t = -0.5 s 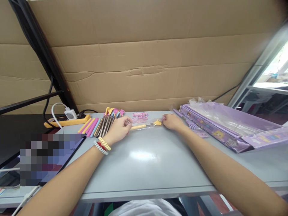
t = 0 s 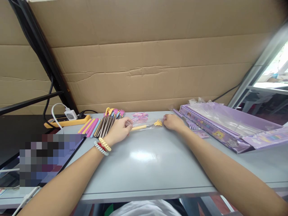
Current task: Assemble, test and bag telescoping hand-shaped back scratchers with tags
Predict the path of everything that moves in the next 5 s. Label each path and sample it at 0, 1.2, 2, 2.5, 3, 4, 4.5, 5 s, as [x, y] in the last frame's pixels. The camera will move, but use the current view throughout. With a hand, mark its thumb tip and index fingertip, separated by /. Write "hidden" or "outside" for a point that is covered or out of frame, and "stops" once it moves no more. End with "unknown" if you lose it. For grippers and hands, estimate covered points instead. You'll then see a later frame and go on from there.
right hand: [164, 120]/[164, 120] [168, 115]/[166, 114] [165, 115]/[166, 111] [165, 114]/[164, 111] [166, 115]/[164, 110] [167, 114]/[164, 112] [169, 114]/[169, 113] [172, 116]/[169, 113]

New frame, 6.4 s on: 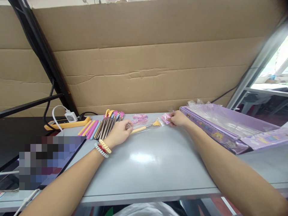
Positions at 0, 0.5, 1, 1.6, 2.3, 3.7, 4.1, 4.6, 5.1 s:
right hand: [168, 120]/[169, 123] [163, 119]/[166, 121] [170, 121]/[167, 121] [164, 120]/[164, 122] [164, 119]/[166, 120] [161, 121]/[166, 123] [163, 117]/[166, 124] [163, 121]/[168, 124] [162, 116]/[166, 124]

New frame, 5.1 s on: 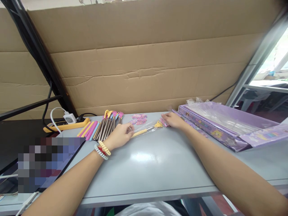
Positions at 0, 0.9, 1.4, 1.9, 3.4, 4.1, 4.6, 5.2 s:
small pink tag: [165, 122] [165, 122] [164, 121] [164, 121] [164, 119] hidden hidden [171, 122]
right hand: [161, 115]/[165, 123] [163, 122]/[165, 124] [164, 122]/[165, 124] [163, 122]/[164, 124] [159, 117]/[161, 117] [154, 121]/[156, 121] [151, 137]/[150, 128] [155, 133]/[153, 131]

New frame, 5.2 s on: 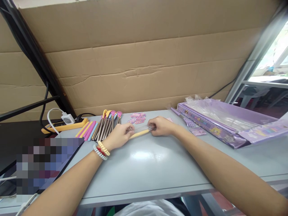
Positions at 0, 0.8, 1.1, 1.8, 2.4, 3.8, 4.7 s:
yellow back scratcher in clear bag: [148, 130] [150, 130] [150, 121] [181, 112] [178, 117] stops
small pink tag: [169, 120] [171, 120] [180, 124] [195, 130] hidden [198, 131] [198, 131]
metal back scratcher with pink claw: hidden hidden hidden hidden hidden [120, 124] [123, 117]
left hand: [133, 132]/[133, 133] [134, 134]/[134, 134] [130, 122]/[127, 113] [132, 132]/[135, 125] [133, 134]/[135, 125] [113, 122]/[111, 126] [122, 122]/[120, 125]
right hand: [154, 132]/[152, 130] [155, 131]/[151, 128] [155, 124]/[151, 121] [180, 114]/[180, 114] [177, 115]/[174, 113] [149, 129]/[150, 122] [147, 128]/[145, 110]

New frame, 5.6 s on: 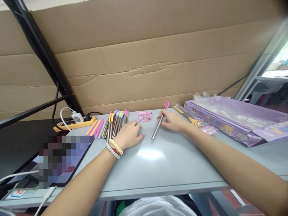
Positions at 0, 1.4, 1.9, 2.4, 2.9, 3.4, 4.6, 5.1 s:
metal back scratcher with pink claw: [160, 122] [161, 125] [162, 126] [166, 127] [164, 129] stops
left hand: [144, 135]/[141, 130] [137, 130]/[130, 123] [136, 130]/[129, 123] unknown
right hand: [160, 122]/[159, 118] [157, 121]/[161, 122] [159, 123]/[160, 123] [162, 124]/[159, 123] [160, 126]/[153, 122] stops

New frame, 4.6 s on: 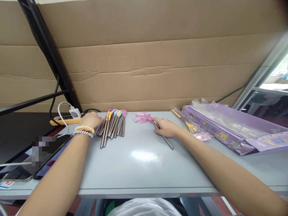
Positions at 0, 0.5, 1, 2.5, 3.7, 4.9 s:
metal back scratcher with pink claw: [162, 133] [162, 133] [161, 124] [154, 117] [146, 123] [145, 125]
pink handle sleeve: hidden hidden [136, 121] [133, 126] [126, 126] [127, 129]
left hand: [101, 120]/[96, 119] [102, 117]/[98, 119] [137, 122]/[137, 121] [136, 126]/[134, 128] [130, 129]/[124, 133] [129, 131]/[124, 134]
right hand: [157, 130]/[151, 122] [157, 130]/[151, 122] [157, 121]/[155, 111] [172, 101]/[160, 113] [157, 118]/[161, 124] [154, 122]/[161, 126]

